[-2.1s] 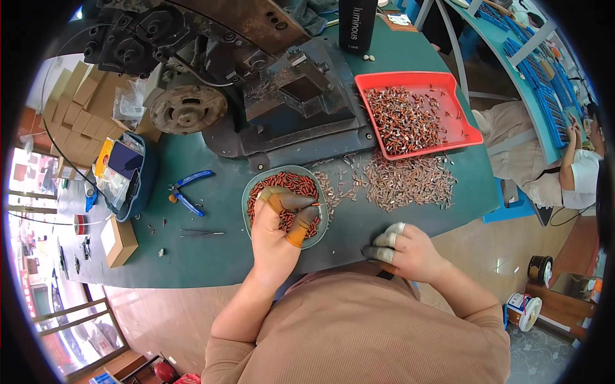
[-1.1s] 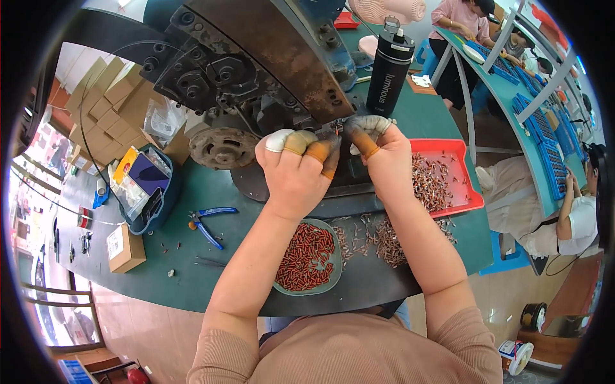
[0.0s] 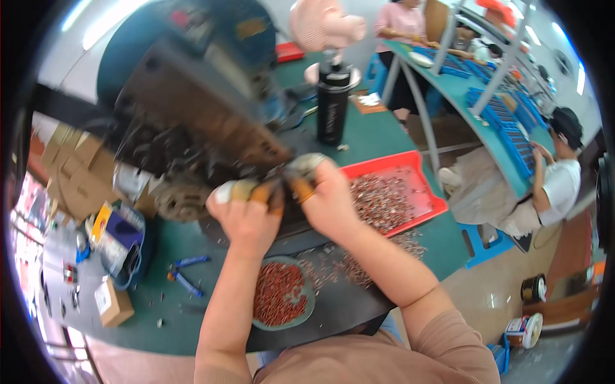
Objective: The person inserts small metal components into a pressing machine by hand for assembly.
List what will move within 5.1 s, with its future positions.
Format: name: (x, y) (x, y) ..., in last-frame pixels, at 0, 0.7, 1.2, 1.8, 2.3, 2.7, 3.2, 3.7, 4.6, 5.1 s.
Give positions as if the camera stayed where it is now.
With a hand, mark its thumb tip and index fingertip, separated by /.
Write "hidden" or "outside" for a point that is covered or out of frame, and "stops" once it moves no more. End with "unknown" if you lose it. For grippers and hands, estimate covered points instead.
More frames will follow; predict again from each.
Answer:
small copper coil: hidden hidden hidden (293, 277) (307, 287) (310, 289) (313, 292) (310, 294) (304, 297) (294, 279)
small metal terminal: hidden hidden hidden hidden hidden hidden hidden hidden (344, 298) (345, 325)
left hand: (275, 189)/(272, 185) (274, 201)/(271, 193) (284, 277)/(277, 270) (288, 286)/(284, 275) (306, 295)/(303, 284) (315, 291)/(313, 281) (311, 302)/(306, 293) (298, 303)/(293, 295) (296, 307)/(292, 301) (288, 287)/(284, 281)
right hand: (290, 177)/(292, 169) (295, 183)/(297, 177) (360, 234)/(360, 228) (305, 277)/(300, 276) (313, 287)/(313, 286) (324, 281)/(321, 277) (319, 296)/(318, 299) (359, 278)/(357, 267) (357, 314)/(353, 303) (357, 324)/(353, 318)

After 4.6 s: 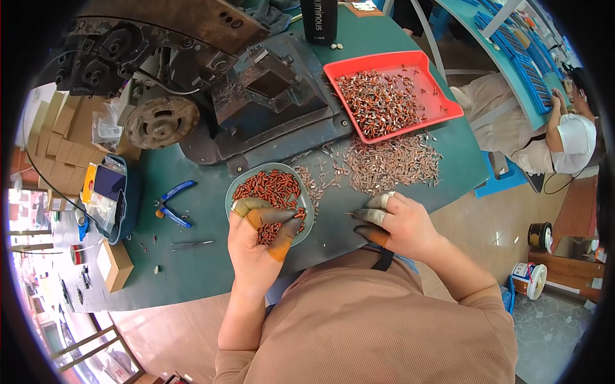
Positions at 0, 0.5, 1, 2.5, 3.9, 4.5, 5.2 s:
small copper coil: (300, 212) (286, 191) (264, 72) hidden hidden hidden hidden
small metal terminal: (349, 213) (352, 246) (272, 60) hidden hidden hidden hidden
small copper coil: hidden hidden hidden hidden (285, 195) (313, 194) (307, 201)
left hand: (293, 225)/(285, 217) (280, 200)/(273, 192) (262, 91)/(253, 83) (281, 191)/(268, 176) (280, 203)/(273, 194) (308, 205)/(299, 183) (303, 210)/(294, 202)
right hand: (365, 232)/(360, 218) (366, 244)/(361, 236) (281, 59)/(281, 61) (372, 109)/(377, 103) (291, 197)/(286, 199) (316, 197)/(318, 201) (357, 200)/(351, 190)

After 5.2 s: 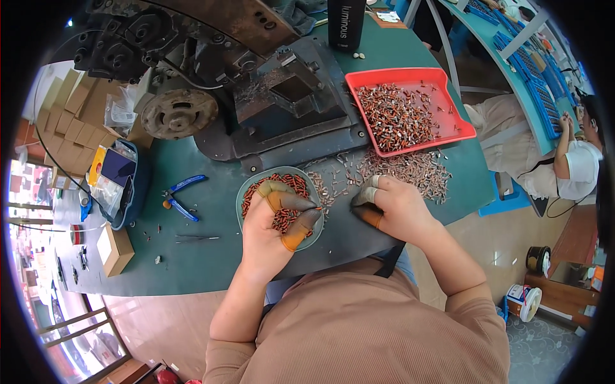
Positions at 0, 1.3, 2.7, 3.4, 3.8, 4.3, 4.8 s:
small copper coil: (319, 208) (290, 74) (289, 65) hidden hidden hidden hidden
small copper coil: hidden hidden hidden hidden hidden (297, 188) (325, 193)
left hand: (314, 216)/(306, 208) (285, 92)/(278, 81) (285, 84)/(276, 78) (297, 201)/(289, 188) (282, 200)/(277, 197) (293, 204)/(290, 190) (323, 204)/(313, 191)
right hand: (366, 210)/(361, 200) (303, 63)/(309, 71) (294, 67)/(295, 68) (372, 157)/(372, 152) (329, 187)/(328, 180) (309, 195)/(307, 197) (352, 189)/(355, 186)

